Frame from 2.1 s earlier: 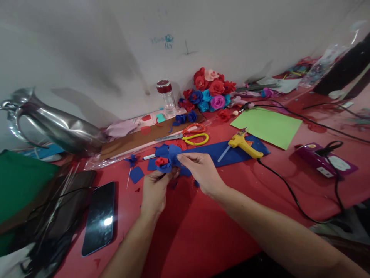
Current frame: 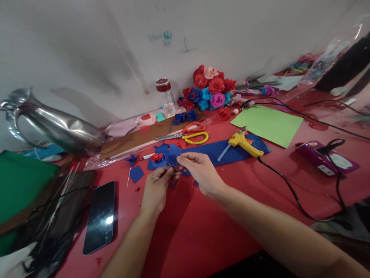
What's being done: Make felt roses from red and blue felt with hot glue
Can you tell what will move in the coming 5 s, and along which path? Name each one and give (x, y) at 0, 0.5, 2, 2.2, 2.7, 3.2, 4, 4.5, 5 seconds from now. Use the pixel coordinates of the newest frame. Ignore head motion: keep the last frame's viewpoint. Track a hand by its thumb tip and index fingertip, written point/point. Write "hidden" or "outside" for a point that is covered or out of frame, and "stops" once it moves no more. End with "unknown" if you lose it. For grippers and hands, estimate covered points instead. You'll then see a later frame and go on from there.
red and blue felt rose: (158, 160) (160, 159) (163, 164) (163, 164) (168, 162) (174, 157) stops
blue felt petal: (173, 155) (170, 158) (175, 164) (175, 164) (177, 163) (177, 158) (179, 159) (178, 159) (180, 161)
left hand: (178, 167)/(176, 169) (179, 168)/(177, 173) (178, 172)/(181, 170) (178, 173)/(182, 171) (180, 172)/(183, 173) (173, 168)/(171, 162) (173, 170)/(168, 162) (170, 169)/(166, 165) (175, 171)/(169, 165)
right hand: (174, 157)/(176, 165) (172, 161)/(174, 170) (172, 171)/(172, 178) (172, 171)/(170, 176) (171, 170)/(172, 174) (170, 165)/(172, 165) (167, 167)/(172, 164) (171, 169)/(171, 167) (175, 169)/(171, 168)

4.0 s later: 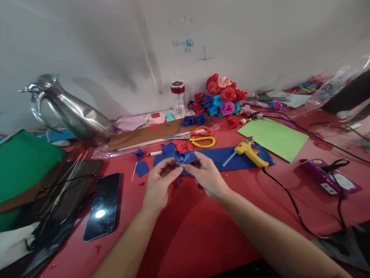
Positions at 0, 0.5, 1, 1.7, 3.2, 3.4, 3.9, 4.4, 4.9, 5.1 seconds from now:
red and blue felt rose: (183, 155) (181, 155) (182, 157) (177, 164) (177, 160) (178, 161) (179, 161) (176, 162) (176, 163) (180, 166)
blue felt petal: (188, 158) (187, 158) (189, 161) (185, 166) hidden hidden hidden hidden hidden hidden
left hand: (182, 168)/(178, 160) (179, 167)/(175, 163) (184, 169)/(179, 163) (181, 167)/(174, 163) (177, 162)/(173, 161) (177, 163)/(174, 161) (178, 164)/(173, 163) (178, 166)/(171, 162) (181, 168)/(174, 162) (182, 170)/(175, 164)
right hand: (177, 164)/(181, 162) (180, 167)/(180, 165) (183, 168)/(179, 166) (181, 172)/(177, 171) (182, 167)/(183, 164) (179, 168)/(185, 166) (180, 169)/(186, 171) (184, 161)/(187, 176) (185, 158)/(189, 171) (186, 161)/(189, 169)

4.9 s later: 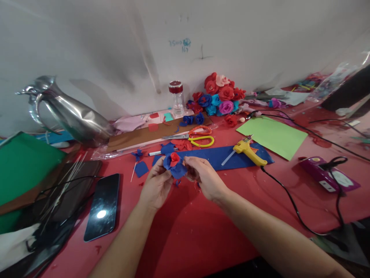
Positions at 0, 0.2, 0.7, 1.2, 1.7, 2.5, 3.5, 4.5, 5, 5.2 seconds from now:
red and blue felt rose: (175, 163) (178, 165) (177, 162) (179, 160) (181, 159) (181, 158) (178, 159) (174, 165) (176, 169) (177, 171)
left hand: (180, 168)/(172, 162) (180, 170)/(174, 164) (179, 167)/(173, 163) (181, 167)/(173, 162) (184, 167)/(182, 164) (182, 166)/(179, 168) stops
right hand: (183, 157)/(188, 171) (184, 161)/(187, 168) (186, 156)/(185, 162) (185, 161)/(187, 154) (184, 161)/(187, 154) (183, 166)/(186, 156) (186, 163)/(181, 165) (183, 168)/(184, 175) (182, 169)/(186, 176) (183, 167)/(186, 171)

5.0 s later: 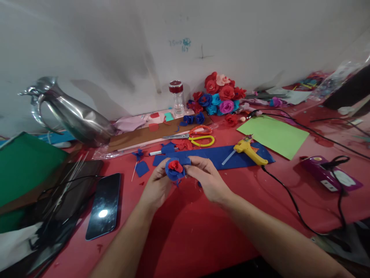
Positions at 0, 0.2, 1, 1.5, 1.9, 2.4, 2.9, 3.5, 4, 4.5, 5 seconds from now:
right hand: (182, 168)/(186, 176) (183, 166)/(187, 171) (183, 165)/(185, 164) (184, 160)/(190, 167) (184, 156)/(190, 166) (183, 160)/(189, 169) (184, 162)/(188, 168) (184, 161)/(188, 169) (184, 157)/(188, 166) (185, 157)/(190, 167) (182, 161)/(183, 166)

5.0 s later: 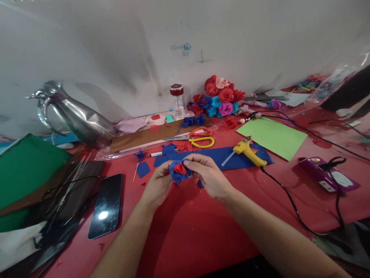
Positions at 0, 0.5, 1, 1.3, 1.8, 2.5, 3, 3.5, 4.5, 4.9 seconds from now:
red and blue felt rose: (180, 171) (177, 168) (165, 153) (159, 151) (158, 150) (148, 154) (149, 158) (153, 159) (157, 161) (156, 164)
yellow-handled scissors: (190, 139) (190, 139) (190, 139) (190, 139) (191, 140) (202, 146) (177, 189) (179, 188) (197, 195) (208, 201)
left hand: (182, 171)/(180, 169) (181, 171)/(178, 165) (170, 161)/(164, 163) (163, 157)/(156, 161) (161, 157)/(154, 158) (153, 156)/(146, 154) (154, 163)/(150, 157) (159, 164)/(155, 159) (161, 166)/(153, 164) (160, 170)/(153, 168)
right hand: (183, 162)/(184, 166) (191, 156)/(189, 158) (190, 157)/(188, 159) (201, 150)/(195, 142) (199, 141)/(196, 141) (188, 157)/(191, 144) (167, 204)/(169, 189) (174, 201)/(173, 191) (193, 206)/(192, 199) (202, 216)/(205, 205)

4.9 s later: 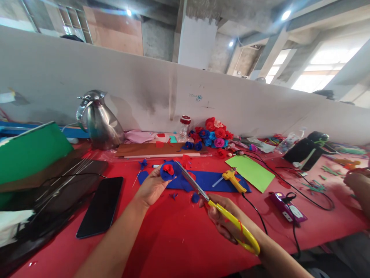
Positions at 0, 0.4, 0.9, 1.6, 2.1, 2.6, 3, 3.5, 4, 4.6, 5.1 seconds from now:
red and blue felt rose: (169, 170) (172, 174) (166, 165) (180, 172) (195, 217) (194, 214) (195, 213) (193, 212) (170, 201) (166, 217) (168, 218)
yellow-handled scissors: (208, 201) (219, 205) (201, 175) (195, 166) stops
yellow hot glue gun: (232, 178) (232, 178) (232, 178) (232, 178) (232, 178) (232, 178) (232, 178) (232, 178) (232, 176) (232, 174) (240, 172)
left hand: (172, 175)/(165, 173) (174, 180)/(167, 176) (170, 172)/(162, 173) (182, 182)/(178, 176) (191, 221)/(187, 217) (192, 220)/(184, 219) (192, 223)/(186, 219) (190, 222)/(187, 217) (169, 211)/(166, 211) (164, 226)/(162, 224) (165, 229)/(163, 229)
right hand: (206, 206)/(202, 209) (212, 217)/(211, 214) (203, 180)/(202, 172) (194, 191)/(190, 196) (201, 223)/(199, 221) (196, 228)/(198, 226) (194, 231)/(195, 225) (193, 228)/(194, 224) (226, 190)/(224, 181) (234, 181)/(236, 175) (239, 183)/(238, 183)

